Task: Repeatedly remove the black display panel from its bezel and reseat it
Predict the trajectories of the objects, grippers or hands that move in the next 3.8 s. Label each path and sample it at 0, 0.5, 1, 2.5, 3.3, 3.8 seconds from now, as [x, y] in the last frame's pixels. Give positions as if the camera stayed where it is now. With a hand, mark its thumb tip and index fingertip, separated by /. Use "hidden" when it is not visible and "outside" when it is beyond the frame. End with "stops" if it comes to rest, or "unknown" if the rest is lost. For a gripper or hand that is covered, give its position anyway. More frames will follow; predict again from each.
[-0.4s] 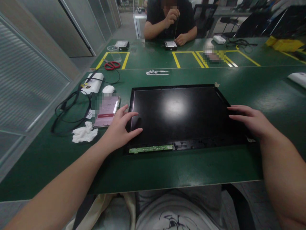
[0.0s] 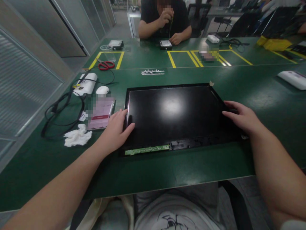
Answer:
left hand: [134, 124]/[129, 111] [133, 125]/[130, 112] [132, 125]/[130, 113] [125, 119]/[119, 107] [132, 122]/[134, 108] [127, 114]/[133, 104]
right hand: [221, 112]/[221, 103] [219, 114]/[217, 108] [219, 114]/[216, 111] [221, 113]/[218, 106] stops

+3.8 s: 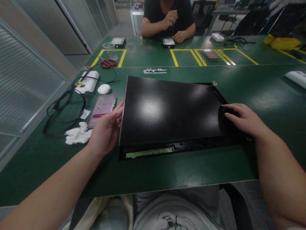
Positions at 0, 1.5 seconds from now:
black display panel: [175, 110] [180, 103]
left hand: [128, 113]/[134, 102] [131, 124]/[131, 101]
right hand: [224, 113]/[220, 108] [231, 105]/[230, 105]

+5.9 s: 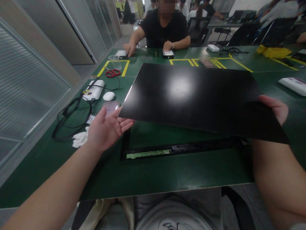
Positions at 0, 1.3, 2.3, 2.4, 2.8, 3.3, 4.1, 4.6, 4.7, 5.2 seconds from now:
black display panel: [194, 97] [169, 113] [171, 116] [171, 116] [172, 115] [173, 114] [172, 116] stops
left hand: [108, 104]/[129, 107] [121, 113]/[122, 100] [127, 112]/[125, 114] [127, 112]/[125, 113] [132, 114]/[129, 113] [133, 114]/[130, 113] [134, 115]/[130, 116] [133, 114]/[128, 116] [133, 114]/[128, 116] [128, 117]/[128, 116]
right hand: [257, 97]/[255, 94] [230, 102]/[230, 96] [233, 100]/[231, 101] [236, 97]/[231, 101] [239, 96]/[230, 100] [243, 96]/[235, 102] [234, 101]/[229, 104] [232, 103]/[227, 105] [231, 102]/[226, 105] [222, 107]/[221, 106]

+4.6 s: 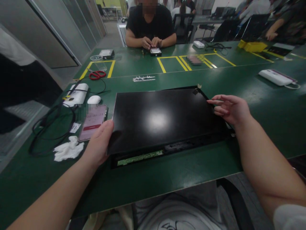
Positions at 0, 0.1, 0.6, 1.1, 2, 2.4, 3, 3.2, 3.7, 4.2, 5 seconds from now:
left hand: [121, 118]/[116, 121] [121, 118]/[116, 121] [116, 122]/[116, 120] [117, 124]/[117, 120] [118, 125]/[118, 118] [118, 126]/[119, 119] [119, 126]/[116, 121] [119, 124]/[116, 120] [121, 125]/[120, 115] [123, 125]/[121, 116] [131, 134]/[127, 122]
right hand: [218, 97]/[214, 100] [218, 97]/[213, 100] [210, 102]/[209, 102] [213, 101]/[211, 100] [212, 105]/[213, 105] [212, 105]/[212, 105] [211, 106]/[211, 106] [211, 105]/[211, 106] [212, 105]/[211, 106] [212, 106]/[211, 106] [213, 106]/[211, 108]

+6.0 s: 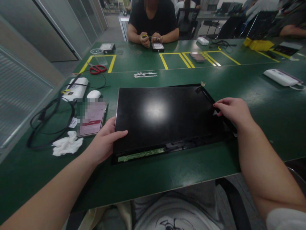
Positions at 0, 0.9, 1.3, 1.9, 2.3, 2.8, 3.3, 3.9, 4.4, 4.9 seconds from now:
left hand: [132, 133]/[127, 118] [130, 132]/[130, 124] [129, 132]/[127, 116] [134, 138]/[129, 120] [134, 151]/[131, 124] [128, 147]/[139, 136] [130, 147]/[141, 140] [124, 132]/[132, 126] [121, 131]/[124, 118] [122, 130]/[122, 116]

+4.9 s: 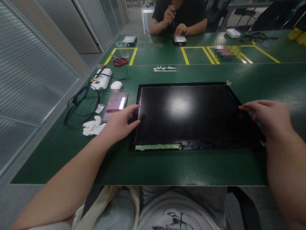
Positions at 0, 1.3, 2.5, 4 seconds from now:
left hand: [139, 121]/[140, 107] [139, 121]/[140, 108] [138, 117]/[140, 101] [145, 113]/[144, 107]
right hand: [243, 107]/[242, 107] [244, 106]/[244, 106] [237, 109]/[234, 109] [236, 110]/[234, 109]

